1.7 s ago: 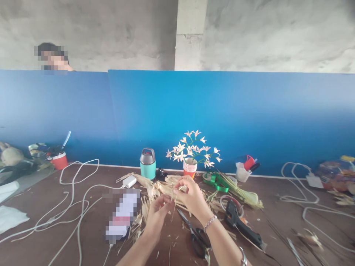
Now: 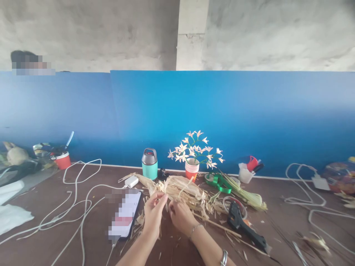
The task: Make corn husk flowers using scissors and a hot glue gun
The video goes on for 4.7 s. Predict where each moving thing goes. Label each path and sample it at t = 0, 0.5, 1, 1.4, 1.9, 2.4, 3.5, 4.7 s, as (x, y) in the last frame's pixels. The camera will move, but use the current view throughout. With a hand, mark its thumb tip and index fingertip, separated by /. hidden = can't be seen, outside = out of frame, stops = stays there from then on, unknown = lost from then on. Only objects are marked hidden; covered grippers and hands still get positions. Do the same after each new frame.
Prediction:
right hand: (175, 211)/(169, 210) (181, 187)/(174, 185) (177, 189)/(172, 191) (177, 190)/(172, 195) (178, 190)/(172, 195) (177, 190)/(173, 195) (169, 194)/(168, 192) (168, 195)/(167, 200)

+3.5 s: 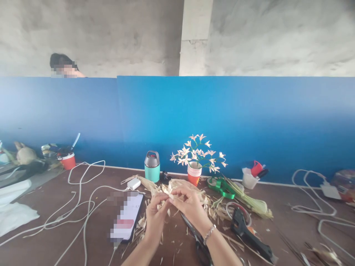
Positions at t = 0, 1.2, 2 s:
right hand: (171, 198)/(170, 196) (170, 199)/(169, 203) (174, 197)/(172, 200)

